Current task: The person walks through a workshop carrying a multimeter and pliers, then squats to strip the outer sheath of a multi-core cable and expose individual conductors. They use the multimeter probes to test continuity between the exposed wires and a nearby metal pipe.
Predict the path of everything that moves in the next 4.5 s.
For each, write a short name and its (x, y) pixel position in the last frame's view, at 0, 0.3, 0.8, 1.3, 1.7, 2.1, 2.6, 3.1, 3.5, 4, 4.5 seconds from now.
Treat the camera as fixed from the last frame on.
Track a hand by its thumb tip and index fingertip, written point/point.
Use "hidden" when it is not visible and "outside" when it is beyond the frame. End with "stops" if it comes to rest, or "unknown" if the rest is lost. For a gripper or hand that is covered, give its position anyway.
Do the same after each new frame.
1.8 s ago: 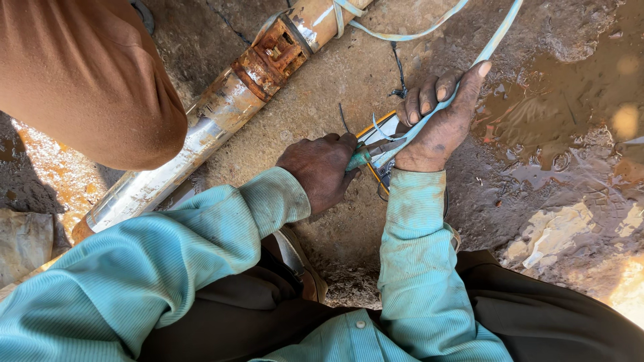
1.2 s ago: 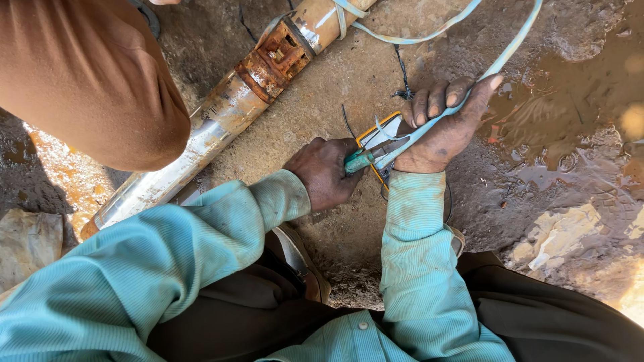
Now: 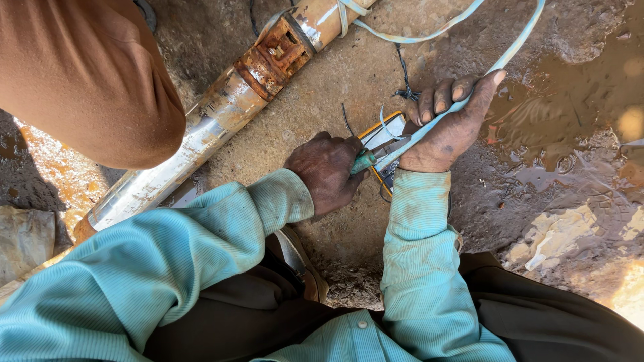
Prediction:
green-handled cutting pliers: (366, 158) (367, 158) (365, 136) (386, 131) (366, 88) (367, 80) (352, 36) (356, 32) (370, 43) (379, 43) (364, 34)
light blue multi-core cable: (449, 110) (450, 111) (456, 122) (455, 89) outside (405, 116) (398, 74) (396, 68) (404, 94) (420, 75) (405, 66)
left hand: (364, 176)/(357, 157) (362, 175)/(356, 160) (367, 153)/(361, 134) (399, 165)/(386, 159) (360, 110)/(355, 96) (354, 95)/(351, 68) (385, 78)/(378, 69) (383, 70)/(383, 59) (396, 82)/(395, 73) (400, 79)/(397, 80) (396, 69)/(396, 65)
right hand: (504, 82)/(458, 98) (505, 86)/(459, 99) (493, 75)/(477, 100) (490, 63)/(451, 78) (386, 9)/(380, 6) (396, 91)/(375, 110) (402, 93)/(391, 86) (413, 74)/(404, 73) (402, 67)/(411, 85) (443, 33)/(421, 78) (408, 49)/(402, 69)

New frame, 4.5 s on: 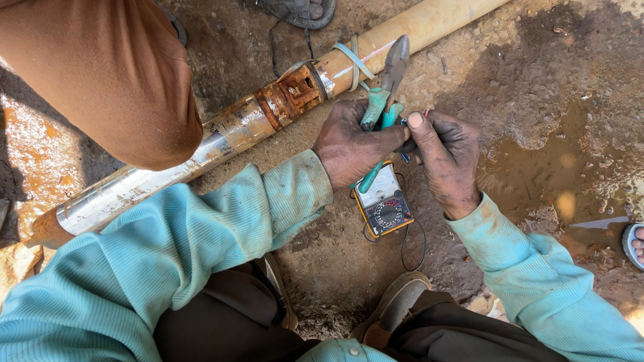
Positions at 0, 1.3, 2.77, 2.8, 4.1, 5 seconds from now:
green-handled cutting pliers: (382, 101) (386, 103) (379, 97) (377, 94) (375, 125) (366, 126)
light blue multi-core cable: (411, 131) (419, 141) (422, 132) (423, 133) (422, 126) (411, 129)
left hand: (405, 132)/(403, 128) (401, 138)/(399, 131) (393, 121)/(390, 121) (393, 120)/(390, 121) (370, 150)/(370, 112) (371, 144)/(354, 139)
right hand: (415, 119)/(406, 133) (430, 115)/(413, 140) (434, 104)/(408, 120) (440, 102)/(410, 117) (444, 94)/(414, 87) (440, 99)/(405, 82)

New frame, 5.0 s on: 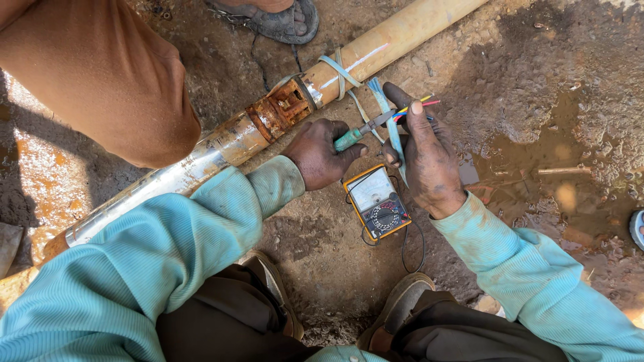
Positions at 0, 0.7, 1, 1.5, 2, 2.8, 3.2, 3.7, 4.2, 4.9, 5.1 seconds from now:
green-handled cutting pliers: (354, 136) (362, 94) (357, 88) (351, 96) (357, 133) (365, 132) (377, 107) (367, 147) (367, 138) (390, 81) (367, 55)
light blue multi-core cable: (395, 136) (390, 150) (378, 143) (410, 134) (417, 137) (430, 131) (426, 170) (435, 134) (435, 133) (447, 95) (441, 89)
left hand: (360, 153)/(344, 148) (384, 122)/(366, 118) (375, 109)/(364, 110) (378, 117)/(362, 127) (365, 151)/(353, 137) (372, 146)/(357, 132) (374, 110)/(389, 61) (380, 178)/(367, 172) (370, 158)/(356, 148) (389, 80)/(374, 78) (390, 53)/(382, 58)
right hand: (418, 105)/(387, 92) (387, 134)/(383, 125) (376, 137)/(372, 128) (398, 122)/(397, 115) (405, 123)/(403, 117) (411, 123)/(409, 115) (431, 134)/(433, 141) (407, 131)/(411, 124) (407, 123)/(419, 119) (392, 82)/(410, 76) (388, 65)/(418, 64)

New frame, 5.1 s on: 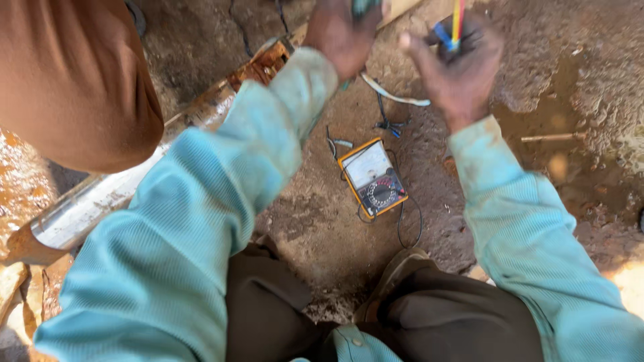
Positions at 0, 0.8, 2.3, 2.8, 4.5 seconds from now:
green-handled cutting pliers: (364, 6) (375, 69) (392, 83) (391, 81) (401, 42)
light blue multi-core cable: (454, 46) (431, 83) (454, 77) (444, 82) (471, 56)
left hand: (392, 3)/(382, 11) (376, 92)/(363, 77) (399, 104)/(388, 93) (396, 95)/(381, 85) (396, 60)/(381, 48)
right hand: (394, 17)/(428, 15) (428, 48)/(431, 34) (432, 52)/(440, 67) (436, 56)/(435, 70) (408, 54)/(438, 43)

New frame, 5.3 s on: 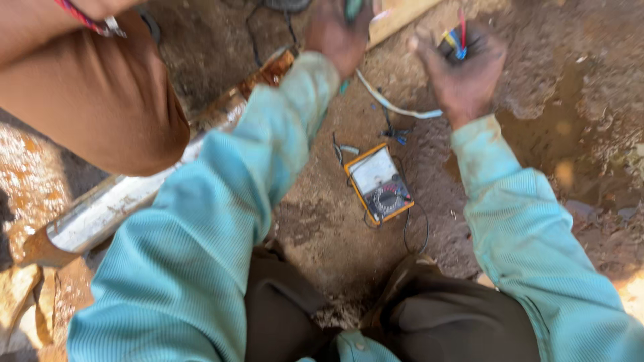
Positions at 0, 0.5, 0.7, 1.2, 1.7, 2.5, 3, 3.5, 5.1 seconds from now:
green-handled cutting pliers: (353, 10) (373, 84) (388, 90) (390, 85) (388, 86) (404, 61) (401, 86) (400, 85) (440, 11)
light blue multi-core cable: (460, 56) (442, 85) (442, 90) (448, 84) (451, 78) (432, 136) (472, 80) (470, 80) (514, 45)
left hand: (385, 9)/(371, 20) (364, 97)/(372, 85) (376, 110)/(380, 101) (402, 104)/(389, 99) (402, 108)/(383, 97) (396, 77)/(402, 40) (412, 114)/(395, 105) (408, 106)/(391, 95) (435, 19)/(403, 30)
right hand: (396, 9)/(430, 23) (433, 40)/(437, 35) (436, 45)/(438, 42) (432, 34)/(437, 56) (437, 47)/(436, 57) (463, 64)/(430, 65) (442, 61)/(456, 73) (442, 60)/(452, 73) outside/(487, 22)

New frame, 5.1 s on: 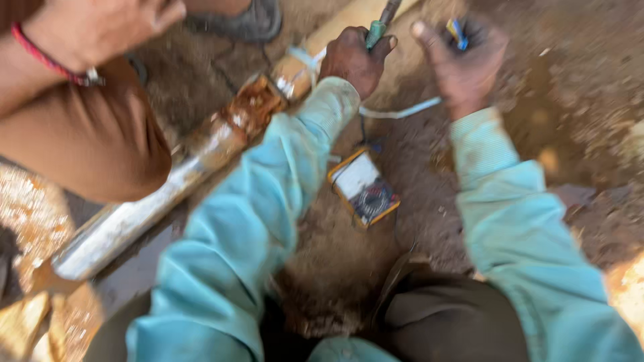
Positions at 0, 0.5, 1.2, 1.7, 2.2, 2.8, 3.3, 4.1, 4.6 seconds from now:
green-handled cutting pliers: (377, 30) (254, 177) stops
light blue multi-core cable: (458, 48) (435, 120) (417, 177) (448, 169) (420, 141) (404, 152) (405, 142) (414, 131) (423, 144)
yellow analog multimeter with leads: (363, 188) (363, 188) (362, 189) (364, 188) (369, 161) (347, 142) (339, 116) (342, 112) (332, 96)
left hand: (394, 34)/(371, 46) (287, 193)/(290, 188) (344, 182)/(335, 172) (362, 183)/(348, 177) (367, 186)/(347, 161) (338, 166)/(319, 139) (340, 121)/(309, 109) (333, 114)/(306, 106) (317, 93)/(303, 91)

